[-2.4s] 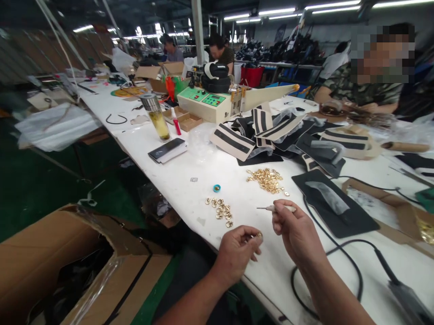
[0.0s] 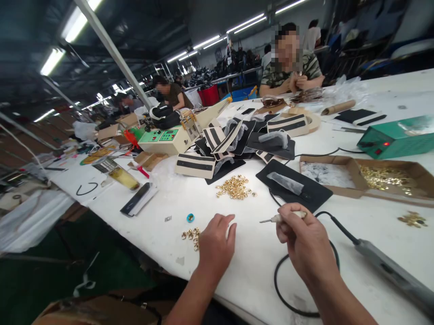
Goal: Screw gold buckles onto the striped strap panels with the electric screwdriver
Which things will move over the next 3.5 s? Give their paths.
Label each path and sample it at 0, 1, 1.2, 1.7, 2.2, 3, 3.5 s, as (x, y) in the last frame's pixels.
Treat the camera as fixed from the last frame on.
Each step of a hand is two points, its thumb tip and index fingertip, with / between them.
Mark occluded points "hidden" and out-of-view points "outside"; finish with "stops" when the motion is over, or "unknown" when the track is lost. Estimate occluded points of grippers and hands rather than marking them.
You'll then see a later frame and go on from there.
small pointed hand tool with pale handle: (281, 218) (264, 229) (249, 242) (247, 245) (248, 245) (244, 244) (256, 236)
small gold buckle: hidden (237, 243) (228, 254) (230, 256) (231, 255) (231, 254) (211, 257)
left hand: (231, 224)/(234, 217) (240, 245)/(241, 239) (232, 258)/(231, 244) (233, 260)/(234, 253) (234, 259)/(234, 252) (232, 258)/(232, 251) (213, 266)/(218, 264)
right hand: (280, 208)/(282, 215) (261, 220)/(264, 226) (243, 235)/(249, 242) (241, 241)/(246, 245) (241, 241)/(246, 245) (237, 241)/(244, 246) (252, 227)/(255, 232)

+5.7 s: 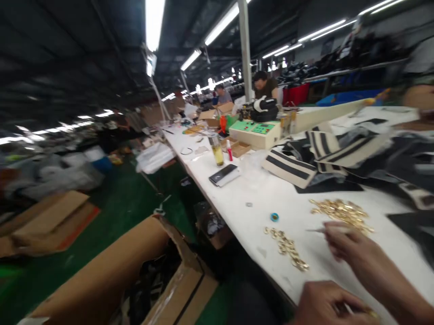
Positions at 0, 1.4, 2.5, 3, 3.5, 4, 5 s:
small pointed hand tool with pale handle: (330, 231) (295, 211) outside (433, 310) (433, 311) outside outside
small gold buckle: (372, 314) (373, 314) (374, 295) (376, 296) (376, 297) (360, 288) hidden
left hand: outside/(378, 320) outside/(379, 321) (379, 304)/(377, 305) (380, 304)/(378, 304) (379, 303)/(379, 305) (358, 291)/(361, 292) (379, 241)/(370, 235)
right hand: (321, 226)/(320, 226) (295, 209)/(295, 210) (427, 298)/(424, 304) (424, 296)/(420, 303) (420, 298)/(417, 305) outside outside

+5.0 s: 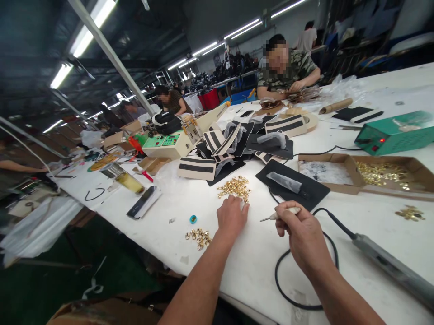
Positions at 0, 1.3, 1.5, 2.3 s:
small pointed hand tool with pale handle: (280, 214) (258, 238) (259, 238) (255, 237)
left hand: (246, 204)/(243, 202) (238, 252)/(240, 247) (239, 251)/(241, 247) (241, 252)/(243, 250)
right hand: (277, 208)/(278, 213) (253, 235)/(256, 238) (253, 234)/(255, 238) (247, 232)/(257, 242)

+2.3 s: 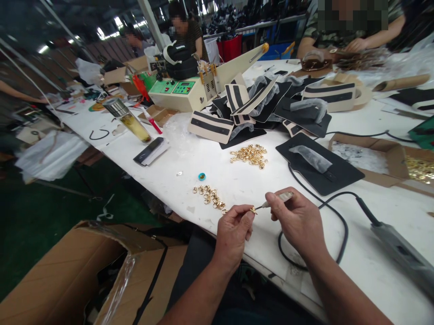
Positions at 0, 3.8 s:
small pointed hand tool with pale handle: (273, 201) (157, 179)
left hand: (255, 212)/(253, 210) (231, 231)/(225, 236)
right hand: (267, 194)/(272, 206) (179, 176)/(169, 173)

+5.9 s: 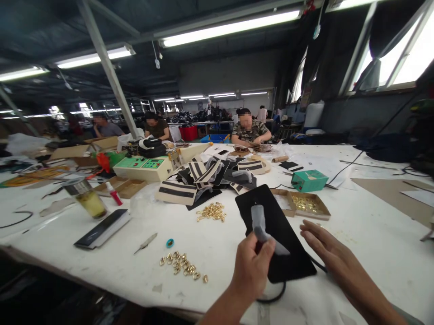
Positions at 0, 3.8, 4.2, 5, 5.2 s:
black and beige striped panel with wrapped handle: (273, 232) hidden outside (259, 323) (259, 324)
small gold buckle: hidden outside (280, 322) (269, 315) (268, 315)
right hand: (308, 233)/(303, 223) outside outside outside outside

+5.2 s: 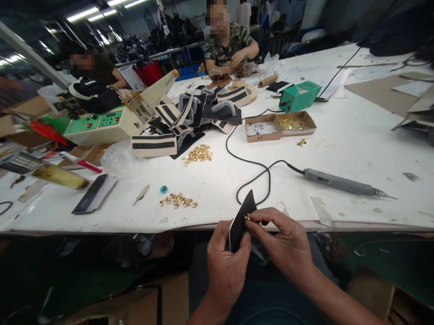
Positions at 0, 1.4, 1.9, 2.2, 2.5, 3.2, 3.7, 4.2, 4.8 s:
black and beige striped panel with wrapped handle: (241, 223) hidden hidden hidden (265, 259) (230, 247) (248, 243) (246, 238) (243, 239)

